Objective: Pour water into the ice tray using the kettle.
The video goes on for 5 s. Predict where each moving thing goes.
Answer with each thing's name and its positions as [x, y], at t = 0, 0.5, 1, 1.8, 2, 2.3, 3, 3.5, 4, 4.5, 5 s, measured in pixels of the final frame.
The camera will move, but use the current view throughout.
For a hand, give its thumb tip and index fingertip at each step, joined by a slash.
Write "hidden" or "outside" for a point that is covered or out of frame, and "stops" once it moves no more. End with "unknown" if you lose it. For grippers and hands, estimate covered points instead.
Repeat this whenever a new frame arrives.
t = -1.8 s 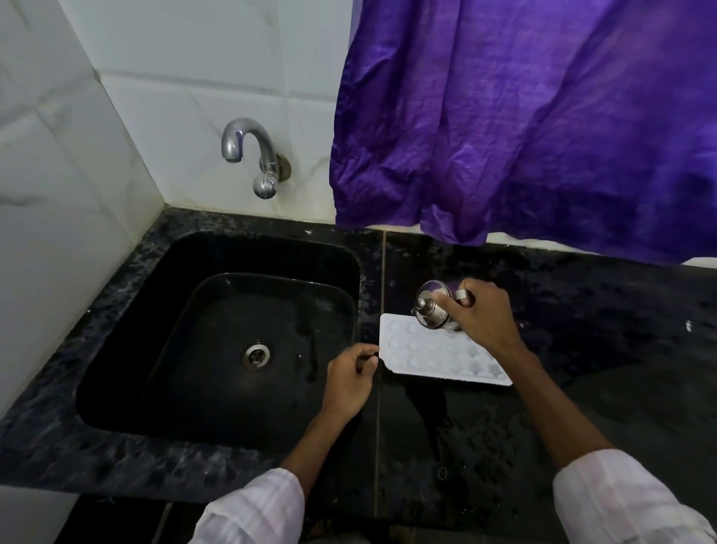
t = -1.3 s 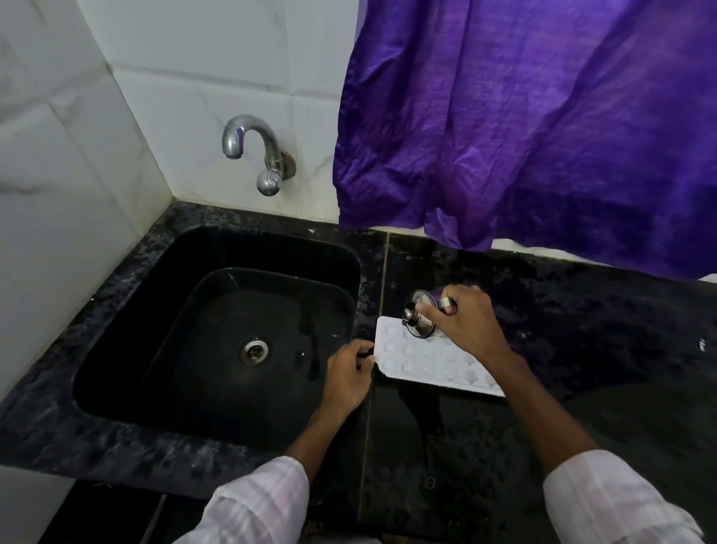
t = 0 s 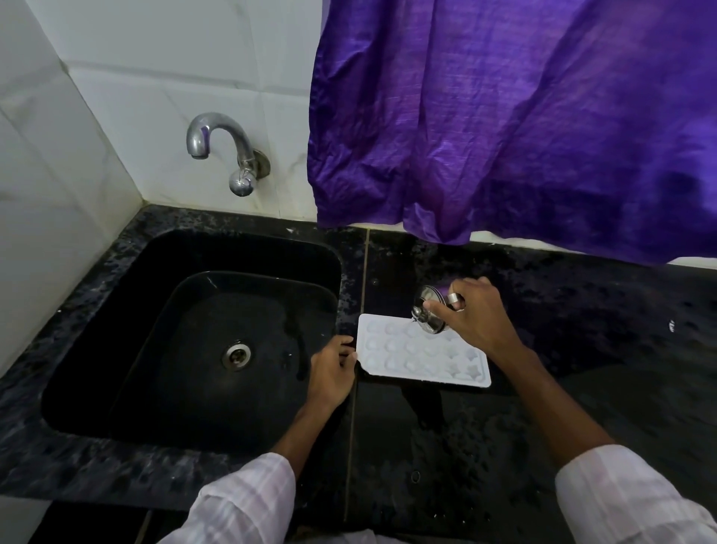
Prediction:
small steel kettle: [435, 308] [449, 313] [470, 318] [497, 318] [504, 322] [512, 328] [487, 330] [458, 324] [438, 319] [419, 315] [406, 316]
right hand: [430, 305]/[462, 311] [440, 309]/[473, 315] [462, 314]/[495, 320] [490, 315]/[524, 323] [495, 319]/[530, 328] [500, 328]/[539, 334] [472, 334]/[512, 338] [444, 329]/[479, 331] [423, 322]/[456, 324] [407, 318]/[436, 320] [394, 322]/[424, 322]

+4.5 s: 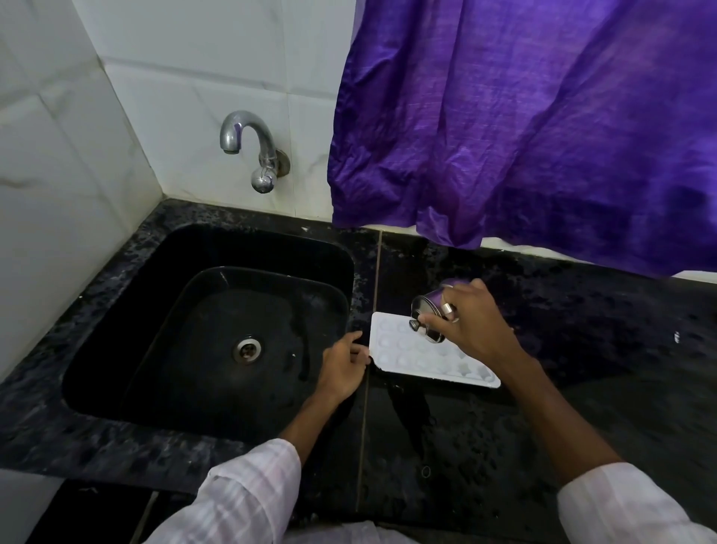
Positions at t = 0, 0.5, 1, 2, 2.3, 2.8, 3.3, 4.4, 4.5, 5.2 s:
small steel kettle: [435, 312] [423, 313] [420, 317] [462, 336] [474, 341] [499, 348] [520, 344] [522, 324] [521, 324] [509, 331]
right hand: [423, 315]/[452, 318] [411, 318]/[441, 319] [406, 327]/[437, 329] [441, 346]/[477, 349] [456, 350]/[492, 355] [476, 358]/[514, 365] [495, 372]/[528, 367] [498, 350]/[532, 343] [499, 350]/[533, 342] [486, 359]/[520, 350]

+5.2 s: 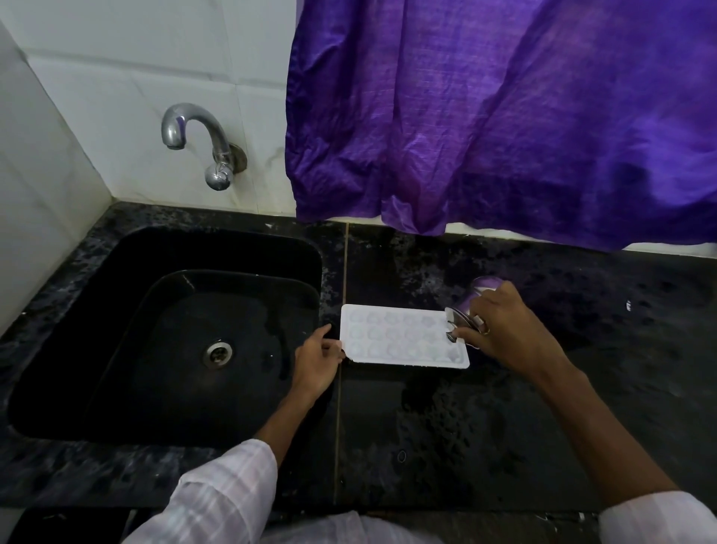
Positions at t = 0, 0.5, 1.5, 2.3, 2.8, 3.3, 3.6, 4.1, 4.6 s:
small steel kettle: [470, 312] [449, 313] [457, 311] [470, 325] [473, 325] [424, 283] [373, 255] [351, 262] [353, 263]
left hand: [335, 343]/[328, 324] [332, 338]/[325, 322] [329, 335]/[323, 321] [334, 336]/[328, 323] [327, 330]/[320, 323] [344, 281]/[348, 277] [340, 244]/[346, 245] [328, 259]/[325, 254] [343, 316]/[336, 306]
right hand: [451, 341]/[481, 329] [432, 339]/[458, 329] [455, 290]/[481, 306] [464, 310]/[493, 321] [470, 309]/[500, 321] [437, 258]/[450, 276] [391, 229]/[392, 248] [368, 242]/[367, 261] [456, 301]/[456, 301]

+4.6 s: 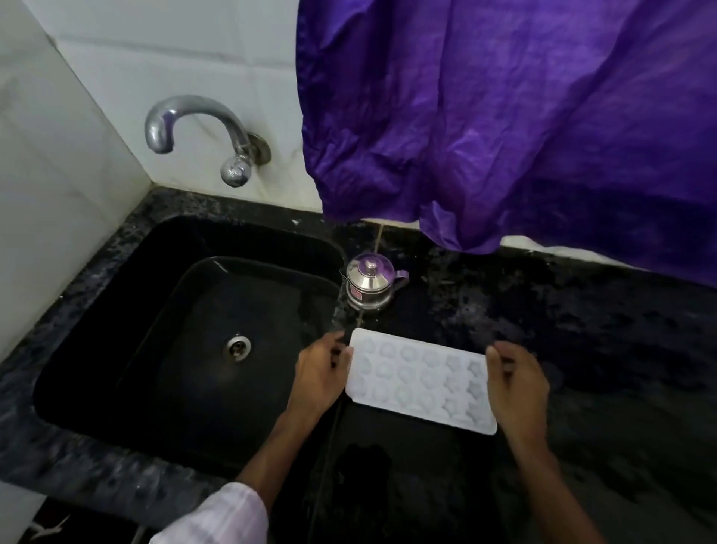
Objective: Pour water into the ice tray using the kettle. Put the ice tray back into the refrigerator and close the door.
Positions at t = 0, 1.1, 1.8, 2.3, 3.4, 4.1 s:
white ice tray: [421, 381] [503, 485] outside outside hidden hidden
left hand: [348, 347]/[344, 332] [432, 420]/[442, 405] outside outside unknown
right hand: [492, 351]/[493, 347] outside outside unknown

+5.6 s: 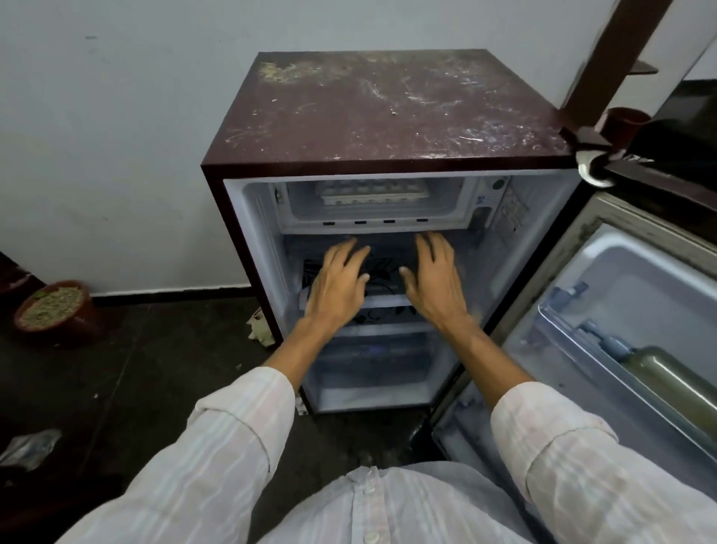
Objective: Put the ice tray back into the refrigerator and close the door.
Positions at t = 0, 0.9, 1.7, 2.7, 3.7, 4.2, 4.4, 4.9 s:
maroon refrigerator door: [605, 359] [605, 359] [531, 338] [450, 351] [444, 308] [454, 285] [448, 281] [442, 283]
left hand: [360, 281]/[361, 253] outside outside outside outside [302, 479]/[300, 447] [280, 428]/[281, 402] [264, 352]/[268, 338]
right hand: [406, 271]/[422, 243] outside outside outside outside [294, 481]/[293, 462] [270, 419]/[270, 401] [257, 336]/[258, 318]

